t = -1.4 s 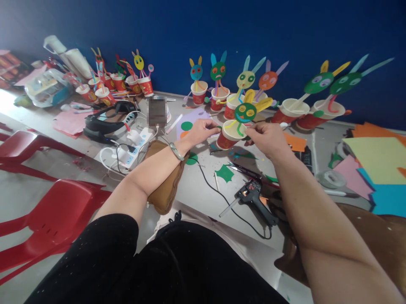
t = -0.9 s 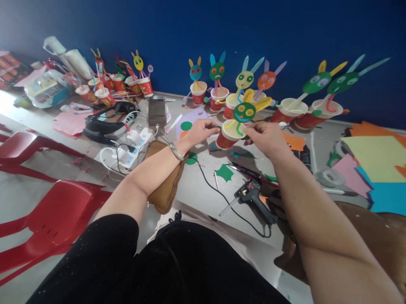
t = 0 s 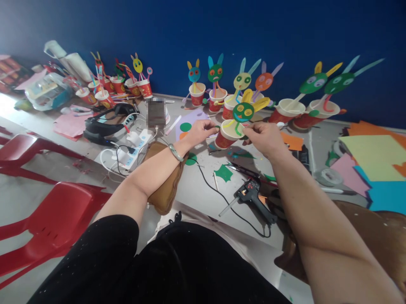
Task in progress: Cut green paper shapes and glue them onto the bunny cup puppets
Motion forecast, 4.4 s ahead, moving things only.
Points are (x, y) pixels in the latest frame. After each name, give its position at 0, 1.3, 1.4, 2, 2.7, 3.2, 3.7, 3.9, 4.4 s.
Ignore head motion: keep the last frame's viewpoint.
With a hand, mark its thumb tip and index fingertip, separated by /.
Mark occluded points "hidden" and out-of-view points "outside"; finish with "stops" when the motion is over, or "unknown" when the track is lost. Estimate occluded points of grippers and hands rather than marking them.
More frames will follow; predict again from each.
bunny cup puppet with green face and yellow ears: (233, 128) (234, 129) (234, 129) (233, 130) (233, 129) (233, 130) (226, 120) (219, 114) (209, 106)
left hand: (220, 129)/(215, 132) (222, 131)/(216, 134) (221, 131)/(216, 134) (220, 130)/(216, 134) (220, 132)/(217, 132) (219, 133)/(216, 134) (213, 125)/(210, 127) (207, 120)/(206, 123) (199, 115)/(199, 116)
right hand: (237, 128)/(243, 135) (239, 129)/(244, 134) (239, 129)/(244, 134) (239, 130)/(243, 135) (240, 129)/(244, 135) (240, 130)/(243, 135) (241, 123)/(239, 129) (239, 126)/(238, 128) (237, 132)/(236, 132)

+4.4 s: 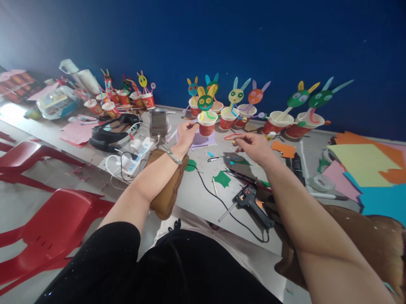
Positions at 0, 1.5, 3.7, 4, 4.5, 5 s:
bunny cup puppet with green face and yellow ears: (207, 117) (204, 118) (192, 106) (192, 109) stops
lavender paper sheet with green and orange circles: (200, 139) (200, 139) (204, 143) (206, 147) stops
left hand: (198, 124)/(198, 126) (196, 124)/(195, 127) (185, 116)/(185, 118) stops
right hand: (233, 141)/(231, 141) (231, 142)/(228, 143) (205, 145)/(211, 136) (209, 150)/(216, 138) (211, 157)/(209, 147) (219, 187)/(213, 178)

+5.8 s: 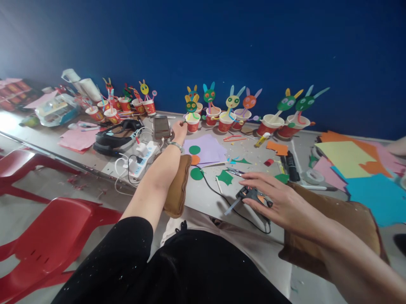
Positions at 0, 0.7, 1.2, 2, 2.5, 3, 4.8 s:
left hand: (185, 124)/(187, 125) (188, 124)/(189, 122) (188, 124)/(191, 123) (189, 124)/(191, 123) (192, 121)/(189, 122) (187, 125)/(190, 124) (191, 125)/(191, 126)
right hand: (245, 197)/(233, 184) (253, 196)/(244, 185) (252, 198)/(243, 185) (220, 129)/(220, 130) (213, 119)/(214, 116) (209, 118)/(213, 114) unknown

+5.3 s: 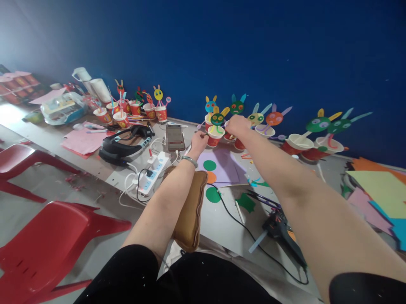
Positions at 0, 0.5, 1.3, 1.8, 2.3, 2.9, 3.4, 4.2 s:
black hot glue gun: (279, 231) (279, 231) (279, 231) (279, 231) (279, 231) (278, 232) (289, 232) (300, 232)
left hand: (205, 137)/(207, 137) (207, 137)/(209, 137) (208, 137)/(211, 136) (208, 139)/(212, 133) (205, 133)/(207, 125) (233, 154)/(238, 151) unknown
right hand: (228, 126)/(231, 123) (231, 123)/(233, 124) (249, 141)/(251, 141) (249, 143)/(250, 141) (286, 166)/(287, 159) (282, 248)/(285, 243) (292, 249)/(293, 239) (299, 249)/(299, 240)

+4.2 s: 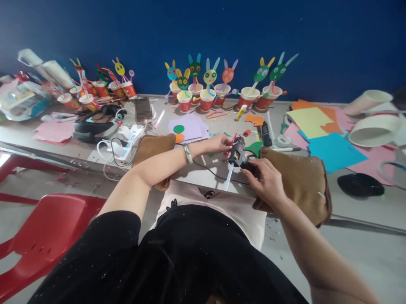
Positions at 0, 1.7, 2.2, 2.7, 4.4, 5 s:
black hot glue gun: (239, 155) (266, 147) (267, 155) (253, 167) (242, 170) (242, 170)
small dark green paper scrap: (225, 134) (225, 134) (225, 134) (225, 134) (213, 119) (219, 131)
left hand: (232, 151)/(230, 154) (237, 152)/(233, 155) (233, 161)/(232, 158) (225, 154)/(224, 155) (205, 126)/(210, 124) (211, 137)/(213, 135)
right hand: (242, 168)/(244, 164) (256, 165)/(252, 165) (256, 174)/(258, 173) (247, 181)/(251, 178) unknown

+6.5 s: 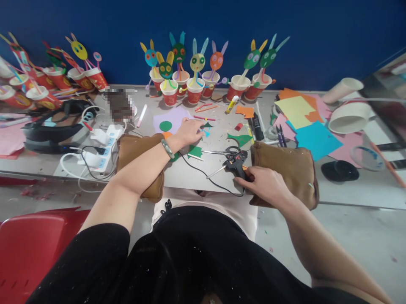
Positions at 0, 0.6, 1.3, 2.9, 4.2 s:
black hot glue gun: (237, 165) (255, 125) (255, 118) (252, 122) (252, 122)
small dark green paper scrap: (207, 125) (203, 120) stops
left hand: (201, 133)/(201, 132) (197, 126)/(202, 123) stops
right hand: (236, 177)/(251, 182) (253, 136)/(261, 141) (234, 127)/(243, 127) (205, 130)/(202, 131) (210, 135)/(207, 134)

